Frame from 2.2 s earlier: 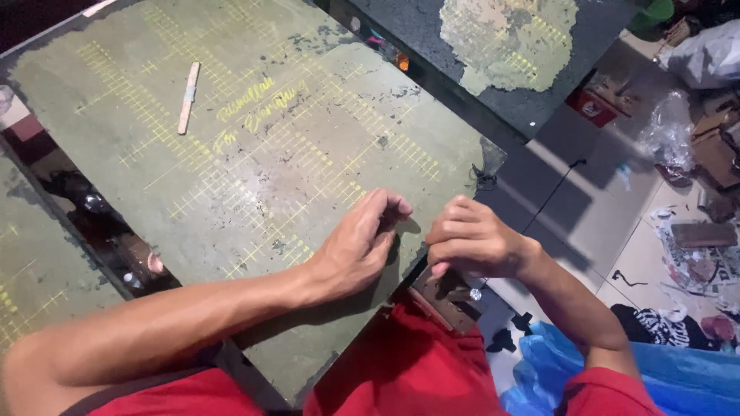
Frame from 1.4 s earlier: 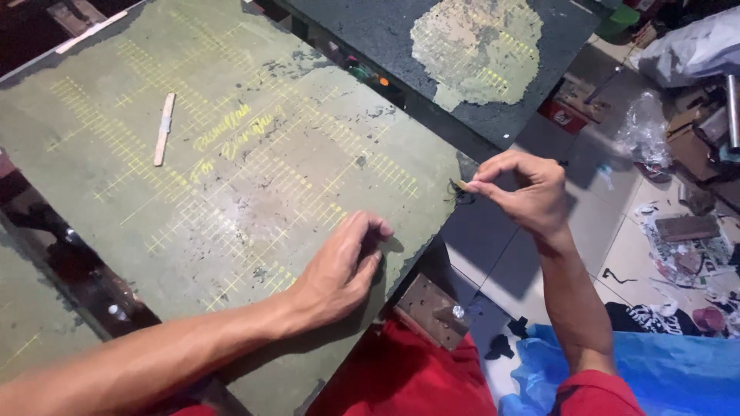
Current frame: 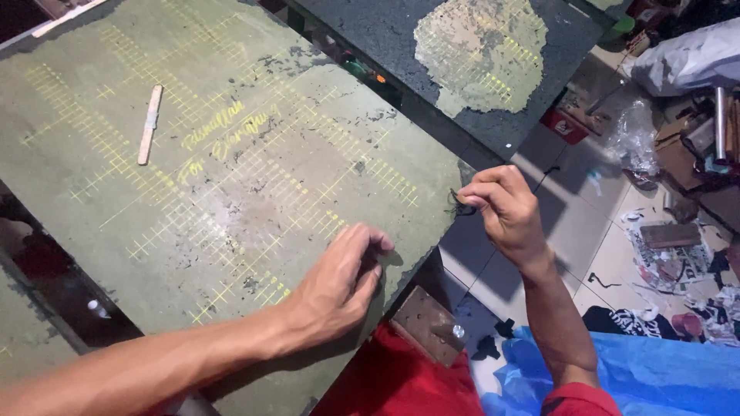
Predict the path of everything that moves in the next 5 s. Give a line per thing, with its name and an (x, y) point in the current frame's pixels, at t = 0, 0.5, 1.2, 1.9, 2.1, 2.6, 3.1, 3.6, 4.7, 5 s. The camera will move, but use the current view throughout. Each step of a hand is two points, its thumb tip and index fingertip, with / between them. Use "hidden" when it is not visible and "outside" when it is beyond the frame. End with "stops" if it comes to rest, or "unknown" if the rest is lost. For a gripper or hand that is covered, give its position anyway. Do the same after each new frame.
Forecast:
left hand: (373, 268)/(388, 251) (373, 268)/(388, 251) (372, 275)/(394, 253) (368, 274)/(391, 252) (370, 275)/(391, 254) (385, 282)/(399, 256) (385, 283)/(396, 258) (393, 293)/(403, 265) (395, 308)/(408, 272) (394, 305)/(412, 274)
right hand: (468, 195)/(463, 191) (456, 213)/(465, 194) (419, 284)/(414, 258) (411, 273)/(422, 269) (410, 273)/(410, 260) (409, 272)/(426, 268) (410, 277)/(415, 268) (410, 272)/(414, 262) (413, 267)/(416, 258) (415, 266)/(419, 263)

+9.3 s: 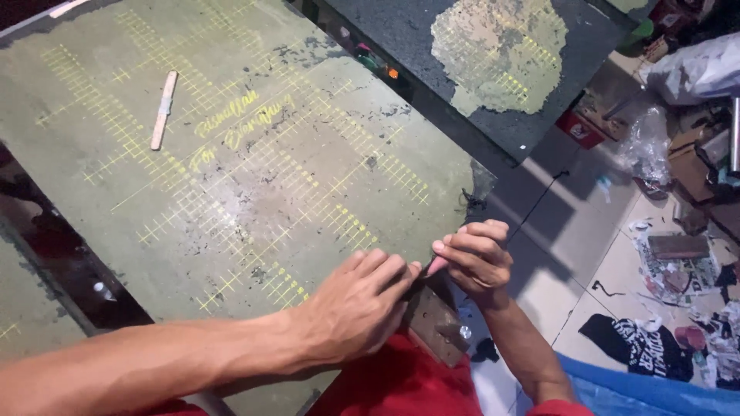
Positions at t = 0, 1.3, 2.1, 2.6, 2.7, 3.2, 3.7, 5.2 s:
left hand: (406, 298)/(419, 262) (400, 306)/(407, 290) (406, 308)/(422, 286) (408, 294)/(417, 256) (401, 301)/(414, 277) (402, 306)/(410, 294) (405, 309)/(421, 284) (422, 316)/(422, 268)
right hand: (430, 262)/(435, 247) (431, 259)/(437, 250) (435, 260)/(436, 250) (429, 259)/(434, 250) (428, 260)/(432, 251) (425, 265)/(429, 255) (426, 267)/(430, 257) (449, 265)/(459, 255)

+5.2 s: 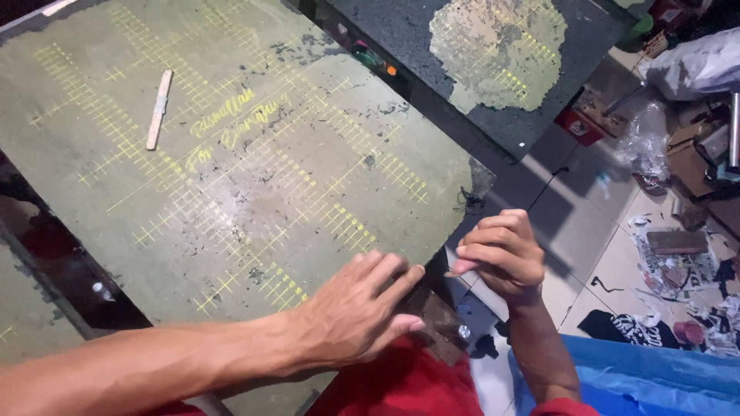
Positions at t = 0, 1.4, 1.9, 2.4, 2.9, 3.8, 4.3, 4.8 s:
left hand: (421, 319)/(421, 270) (420, 318)/(423, 267) (419, 314)/(417, 270) (419, 312)/(412, 278) (419, 313)/(405, 287) (412, 298)/(415, 277) (378, 282)/(402, 272) (384, 285)/(403, 274)
right hand: (448, 265)/(458, 256) (424, 269)/(430, 258) (419, 273)/(429, 261) (418, 276)/(423, 262) (420, 276)/(427, 261) (429, 292)/(430, 279) (422, 307)/(427, 291) (417, 297)/(410, 283)

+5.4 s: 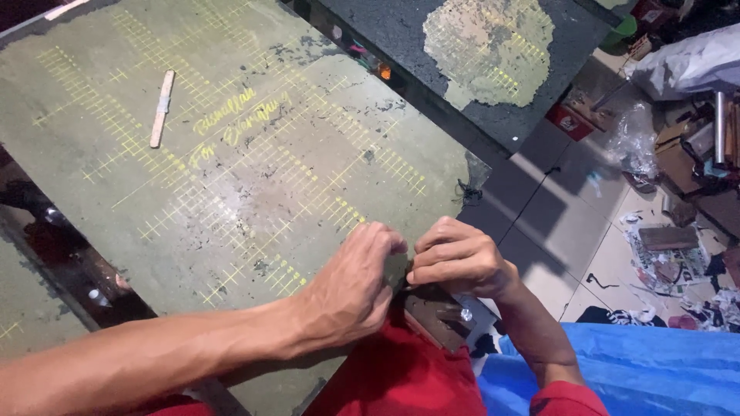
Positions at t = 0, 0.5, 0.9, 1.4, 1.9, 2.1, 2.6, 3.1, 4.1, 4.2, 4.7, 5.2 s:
small dark scrap of peeled coating: (408, 281) (412, 250) (475, 212) (468, 191) hidden hidden hidden hidden hidden hidden hidden hidden
left hand: (383, 278)/(402, 250) (380, 278)/(404, 251) (380, 282)/(405, 258) (382, 285)/(408, 257) (380, 283)/(406, 258) (382, 284)/(405, 257) (407, 299)/(409, 261) (401, 296)/(405, 291) (398, 291)/(394, 269) (397, 294)/(393, 265) (408, 309)/(396, 275) (415, 319)/(399, 278)
right hand: (428, 281)/(413, 279) (434, 253)/(428, 243) (470, 210)/(490, 203) (476, 188)/(475, 184) (487, 193)/(472, 180) (491, 188)/(479, 174) (423, 272)/(416, 258) (415, 265)/(421, 260) (419, 278)/(406, 274) (415, 282)/(407, 275) (418, 279)/(408, 276) (411, 277)/(408, 274)

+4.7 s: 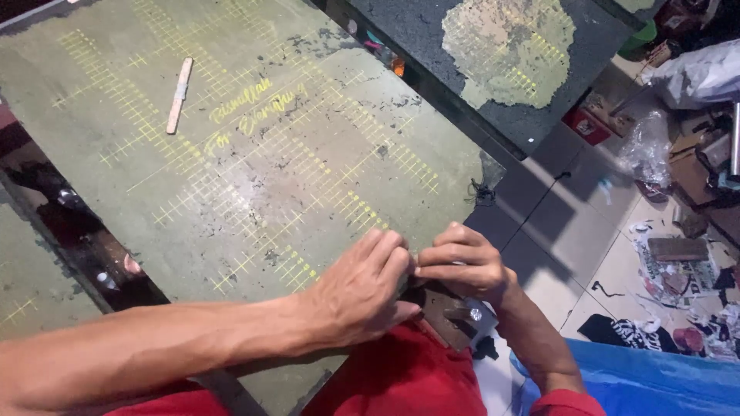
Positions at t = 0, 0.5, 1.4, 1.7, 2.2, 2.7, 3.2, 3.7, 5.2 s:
left hand: (416, 306)/(406, 271) (424, 316)/(409, 274) (404, 312)/(392, 263) (402, 318)/(391, 258) (404, 323)/(391, 261) (409, 321)/(394, 258) (405, 313)/(395, 258) (404, 306)/(399, 263) (401, 307)/(400, 259)
right hand: (428, 277)/(418, 274) (420, 275)/(418, 272) (412, 281)/(416, 278) (410, 284)/(411, 282) (411, 284)/(417, 283) (425, 278)/(412, 275) (419, 279)/(416, 274) (410, 278)/(413, 273) (406, 280)/(408, 268)

